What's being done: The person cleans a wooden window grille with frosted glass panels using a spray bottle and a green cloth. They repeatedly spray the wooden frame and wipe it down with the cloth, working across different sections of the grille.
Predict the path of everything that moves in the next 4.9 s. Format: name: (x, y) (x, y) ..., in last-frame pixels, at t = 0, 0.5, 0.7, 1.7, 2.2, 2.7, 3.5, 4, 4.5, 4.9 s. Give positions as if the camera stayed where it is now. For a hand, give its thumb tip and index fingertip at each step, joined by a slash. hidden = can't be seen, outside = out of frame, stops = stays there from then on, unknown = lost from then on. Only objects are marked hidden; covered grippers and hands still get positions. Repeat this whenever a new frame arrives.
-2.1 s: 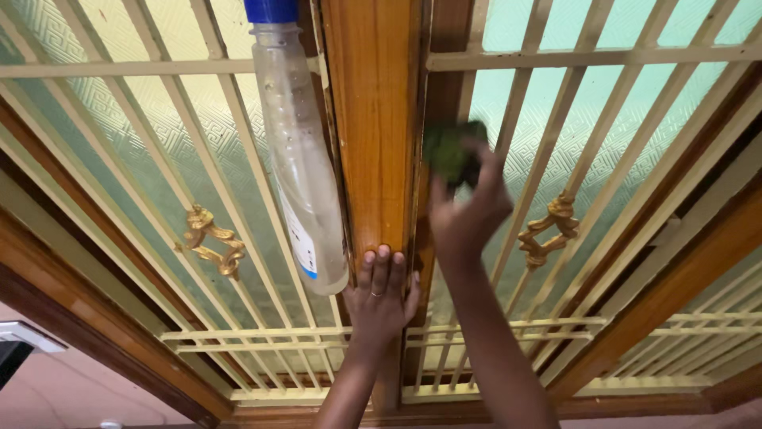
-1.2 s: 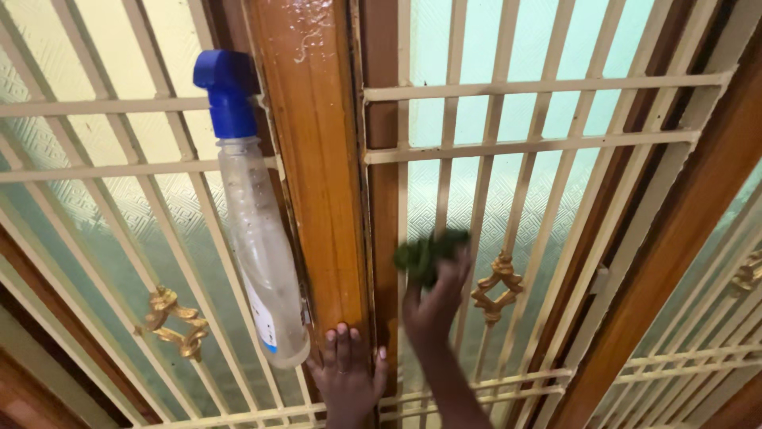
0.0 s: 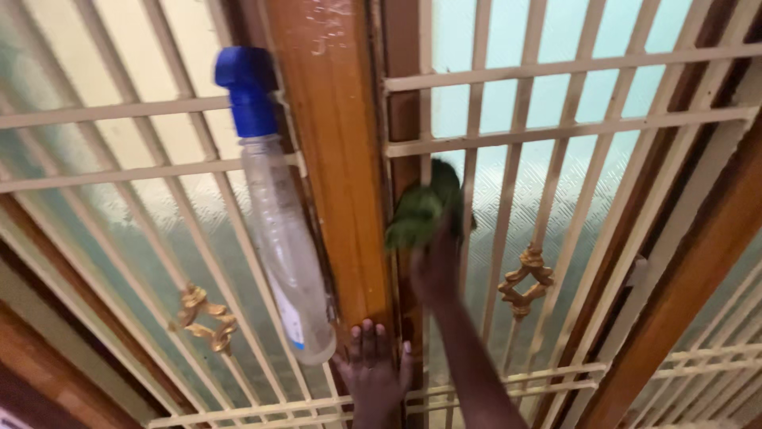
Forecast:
green cloth: (426, 212) (431, 400) (453, 383) (439, 325) (449, 411) (462, 371) (545, 362) (517, 348) (565, 380) (566, 349)
left hand: (403, 347)/(377, 326) (395, 348)/(369, 330) (395, 349)/(367, 336) (442, 418)/(435, 402) outside (478, 361)/(445, 350) (548, 344)/(522, 320) (541, 348)/(524, 328) (581, 355)/(524, 338) (543, 334)/(541, 299)
right hand: (416, 233)/(433, 205) (409, 410)/(410, 393) (420, 391)/(424, 372) (424, 324)/(461, 299) outside/(459, 414) (603, 209)/(621, 193) (592, 244)/(589, 246) (591, 250)/(586, 253) (592, 251)/(588, 253) (595, 254)/(598, 254)

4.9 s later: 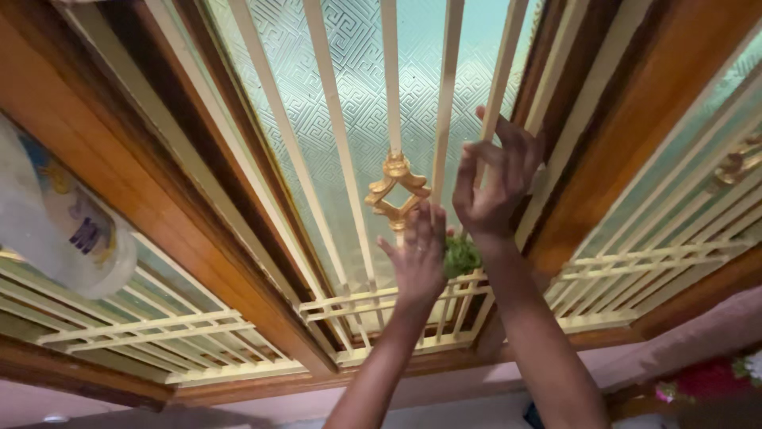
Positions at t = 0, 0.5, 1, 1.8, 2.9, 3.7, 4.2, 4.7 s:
green cloth: (460, 255) (456, 335) (440, 271) (433, 252) (485, 65) (478, 96) (443, 190) (441, 276)
left hand: (442, 239)/(439, 204) (458, 331)/(425, 288) (381, 203)/(345, 175) (377, 207)/(345, 185) (338, 75)/outside (345, 89)/(301, 18) (416, 226)/(382, 200) (411, 231)/(381, 208)
right hand: (468, 151)/(470, 150) (452, 333)/(466, 320) (417, 307)/(431, 275) (452, 266)/(452, 246) (400, 110)/(476, 44) outside (472, 121)/(470, 134) (437, 258)/(451, 251)

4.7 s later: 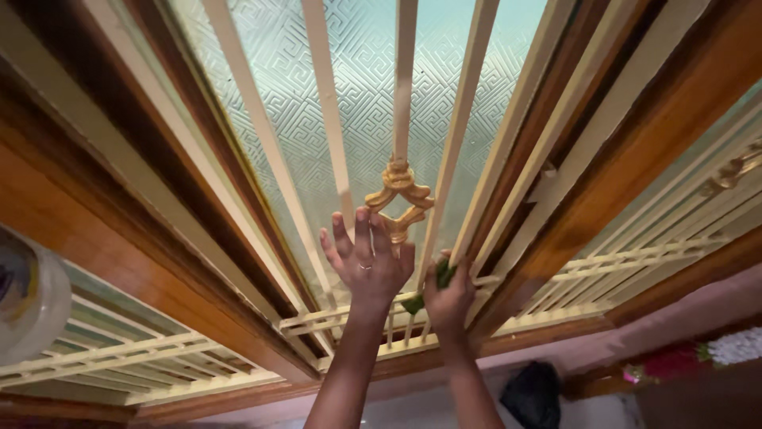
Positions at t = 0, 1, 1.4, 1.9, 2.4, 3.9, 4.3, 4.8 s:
green cloth: (436, 281) (476, 275) (476, 267) (501, 216) (587, 24) (489, 272) (395, 325) (402, 328)
left hand: (406, 236)/(375, 214) (405, 238)/(369, 216) (399, 238)/(371, 217) (400, 237)/(374, 213) (397, 238)/(378, 217) (398, 270)/(384, 248) (379, 329)/(379, 299) (378, 343)/(375, 309)
right hand: (432, 263)/(445, 254) (457, 283)/(494, 264) (479, 271)/(495, 252) (503, 214)/(535, 194) outside (485, 301)/(485, 286) (385, 343)/(388, 324) (393, 344)/(402, 330)

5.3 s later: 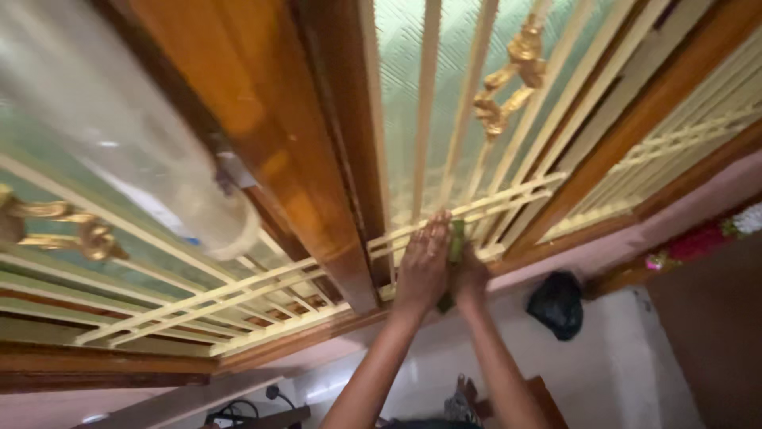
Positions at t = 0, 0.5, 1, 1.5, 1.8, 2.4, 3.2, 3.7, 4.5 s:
green cloth: (456, 247) (381, 275) (395, 268) (397, 260) (398, 284) (392, 299) (401, 294) (396, 291) (405, 292)
left hand: (442, 257)/(447, 224) (343, 328)/(332, 302) (347, 342)/(340, 323) (372, 288)/(373, 271) (381, 273)/(383, 257) stops
right hand: (455, 250)/(456, 243) (374, 291)/(382, 272) (384, 278)/(402, 261) (380, 255)/(390, 245) (391, 286)/(397, 273) (388, 316)/(389, 298) (393, 306)/(387, 286) (377, 319)/(380, 306) (395, 309)/(398, 282)

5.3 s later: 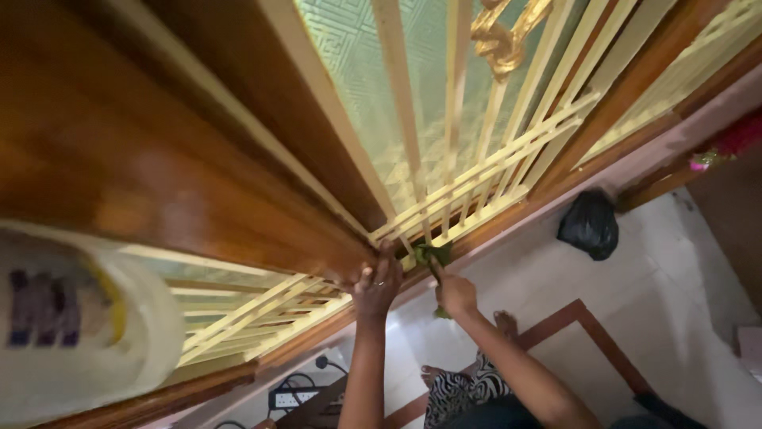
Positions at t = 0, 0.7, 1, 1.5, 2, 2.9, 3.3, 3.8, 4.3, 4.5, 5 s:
green cloth: (433, 260) (450, 245) (458, 238) (466, 238) (475, 236) (480, 231) (492, 223) (493, 220) (524, 268) (503, 232) (512, 193)
left hand: (395, 260)/(391, 247) (460, 224)/(452, 209) (453, 221)/(446, 211) (455, 221)/(452, 223) (457, 226)/(457, 226) (456, 223)/(456, 226) (452, 224)/(451, 229) (456, 220)/(456, 223) (519, 261)/(503, 245) (495, 225)/(481, 220) (523, 186)/(485, 185)
right hand: (442, 290)/(432, 255) (430, 275)/(431, 245) (481, 260)/(465, 236) (474, 264)/(464, 238) (468, 251)/(459, 232) (489, 254)/(477, 230) (500, 240)/(492, 218) (484, 244)/(483, 214) (534, 249)/(526, 217) (601, 143)/(656, 100) (567, 127)/(662, 80)

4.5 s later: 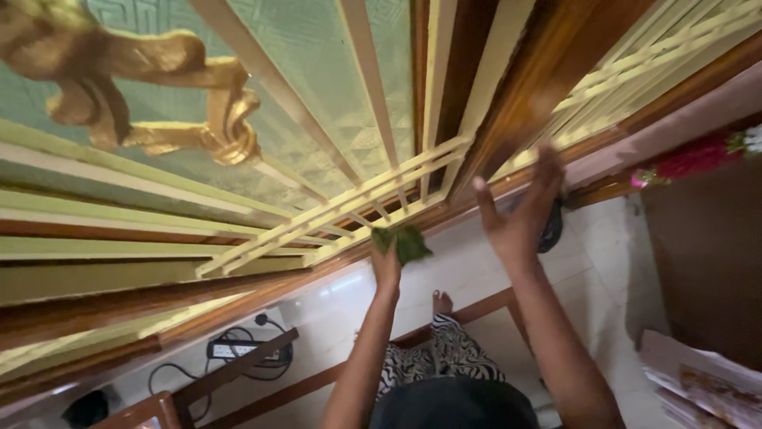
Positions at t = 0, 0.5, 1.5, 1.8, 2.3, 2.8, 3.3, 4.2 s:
green cloth: (402, 243) (412, 206) (435, 232) (432, 195) (444, 204) (447, 208) (435, 209) (434, 214)
left hand: (393, 236)/(384, 226) (426, 200)/(386, 193) (433, 242)/(415, 217) (445, 210)/(454, 194) (456, 204)/(441, 179) (461, 214)/(447, 188) (448, 222)/(438, 209) (458, 238)/(439, 216)
right hand: (477, 186)/(536, 151) (450, 158)/(544, 130) (449, 156)/(540, 128) (450, 154)/(540, 126) (450, 153)/(540, 120) (449, 155)/(540, 128) (451, 152)/(542, 119) (454, 151)/(546, 124)

